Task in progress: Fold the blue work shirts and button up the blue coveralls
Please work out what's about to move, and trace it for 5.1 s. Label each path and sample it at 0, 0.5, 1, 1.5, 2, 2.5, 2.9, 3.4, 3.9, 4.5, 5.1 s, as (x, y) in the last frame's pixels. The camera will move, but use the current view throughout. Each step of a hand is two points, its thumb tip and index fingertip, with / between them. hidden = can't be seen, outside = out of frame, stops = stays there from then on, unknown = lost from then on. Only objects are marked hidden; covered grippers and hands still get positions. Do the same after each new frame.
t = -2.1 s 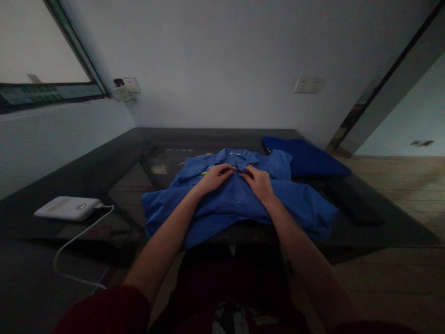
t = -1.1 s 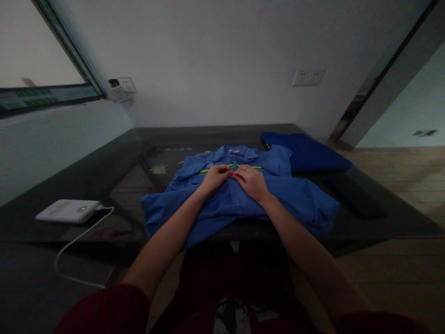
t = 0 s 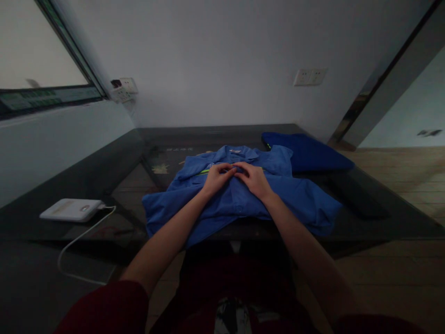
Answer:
left hand: (237, 169)/(237, 172) (233, 166)/(234, 168) (234, 177)/(240, 174) (225, 165)/(225, 164) (220, 144)/(223, 134) (218, 205)/(217, 199) (212, 210)/(218, 206) (227, 189)/(223, 194) (229, 186)/(227, 189) (233, 184)/(228, 188) (236, 185)/(226, 186)
right hand: (235, 174)/(230, 166) (237, 179)/(236, 178) (241, 173)/(243, 175) (252, 163)/(253, 161) (253, 133)/(251, 130) (233, 183)/(229, 177) (246, 205)/(244, 206) (240, 196)/(242, 198) (229, 191)/(233, 190) (231, 185)/(234, 187) (232, 180)/(236, 182)

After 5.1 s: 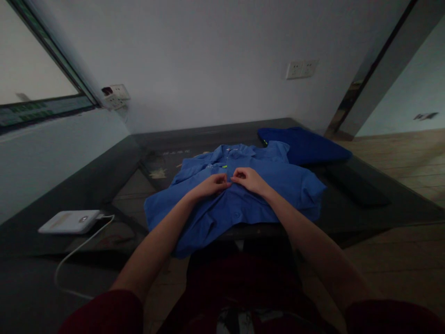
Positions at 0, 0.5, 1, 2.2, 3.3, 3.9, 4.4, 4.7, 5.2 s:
left hand: (234, 184)/(225, 186) (230, 182)/(224, 186) (230, 181)/(224, 186) (228, 176)/(226, 182) (229, 183)/(234, 181) (228, 182)/(231, 183) stops

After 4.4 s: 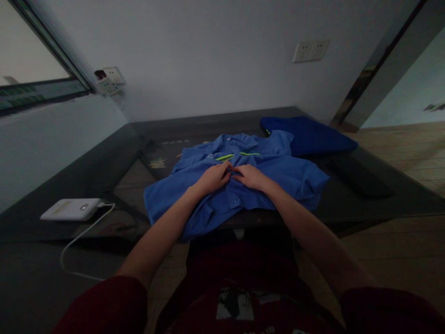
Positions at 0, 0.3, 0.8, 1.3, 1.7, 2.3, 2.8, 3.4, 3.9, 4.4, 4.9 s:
left hand: (229, 174)/(233, 170) (229, 174)/(233, 170) (229, 174)/(232, 173) (228, 171)/(228, 171) (234, 168)/(231, 174) (232, 168)/(226, 176) (229, 168)/(225, 177) (225, 166)/(227, 163) (225, 172)/(229, 167) (227, 172)/(222, 179) (226, 168)/(217, 176)
right hand: (232, 177)/(230, 173) (233, 176)/(233, 172) (234, 175)/(232, 176) (239, 169)/(238, 170) (250, 149)/(247, 152) (228, 171)/(235, 175) (226, 179)/(229, 179) (226, 177)/(230, 176) (227, 182)/(229, 178) (225, 177)/(230, 180) (225, 173)/(230, 176)

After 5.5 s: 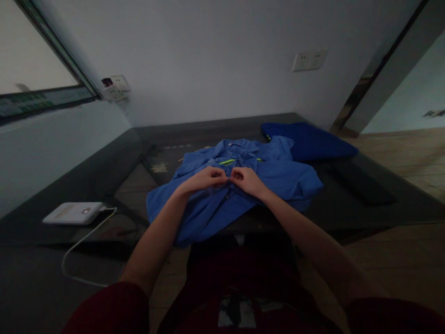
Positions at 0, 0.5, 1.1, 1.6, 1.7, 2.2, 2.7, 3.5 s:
left hand: (229, 180)/(221, 184) (229, 180)/(219, 185) (229, 181)/(220, 185) (225, 178)/(219, 184) (225, 178)/(219, 184) (224, 180)/(221, 185) (225, 173)/(229, 175) (200, 164)/(198, 157)
right hand: (230, 180)/(232, 182) (229, 180)/(231, 182) (230, 182)/(231, 183) (228, 182)/(228, 182) (228, 182)/(228, 182) (228, 180)/(225, 170) (229, 177)/(228, 176) (280, 163)/(279, 158)

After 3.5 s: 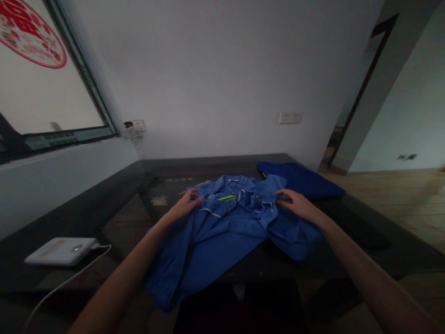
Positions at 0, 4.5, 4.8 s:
light blue button-up work shirt: (226, 223) (143, 193) (140, 199)
dark blue shirt with reflective stripes: (302, 180) (291, 180) (254, 198)
left hand: (202, 199)/(200, 192) (160, 205)/(162, 199) (202, 193)/(203, 187)
right hand: (276, 201)/(274, 197) (264, 171)/(264, 174) (224, 212)/(225, 213)

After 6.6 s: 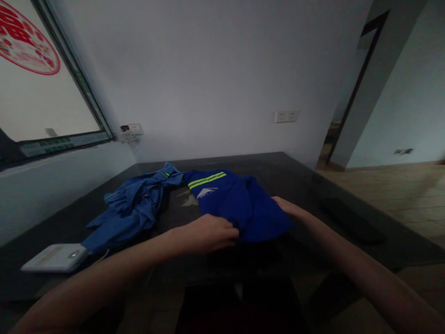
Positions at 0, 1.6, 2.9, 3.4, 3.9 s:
dark blue shirt with reflective stripes: (238, 204) (235, 258) (238, 251) stops
left hand: (231, 244)/(232, 242) (160, 233)/(160, 233) (193, 199)/(198, 196) (215, 198)/(220, 196) (138, 167)/(142, 164)
right hand: (259, 202)/(256, 205) (316, 228)/(304, 225) (249, 192)/(245, 190) (239, 182)/(238, 179) (321, 170)/(316, 162)

